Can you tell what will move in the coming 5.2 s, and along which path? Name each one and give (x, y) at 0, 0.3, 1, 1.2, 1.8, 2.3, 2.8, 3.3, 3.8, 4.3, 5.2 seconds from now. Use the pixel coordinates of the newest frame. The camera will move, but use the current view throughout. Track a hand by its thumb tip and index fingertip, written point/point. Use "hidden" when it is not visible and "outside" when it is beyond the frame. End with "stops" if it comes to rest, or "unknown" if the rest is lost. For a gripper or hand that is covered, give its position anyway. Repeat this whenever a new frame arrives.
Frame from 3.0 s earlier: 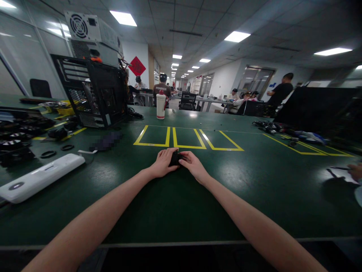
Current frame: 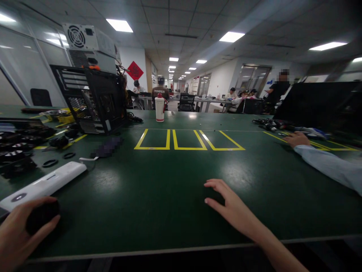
small black round part: hidden (87, 192) (178, 156) (178, 156) (177, 155) (177, 157) stops
right hand: (210, 199)/(206, 187) (219, 176)/(216, 170) (182, 155)/(180, 151) (181, 155)/(180, 152) (184, 153)/(183, 150) (183, 158)/(183, 152) (184, 156)/(183, 152) (183, 161)/(183, 153) (183, 160)/(182, 154) (183, 158)/(182, 153) (182, 163)/(182, 154)

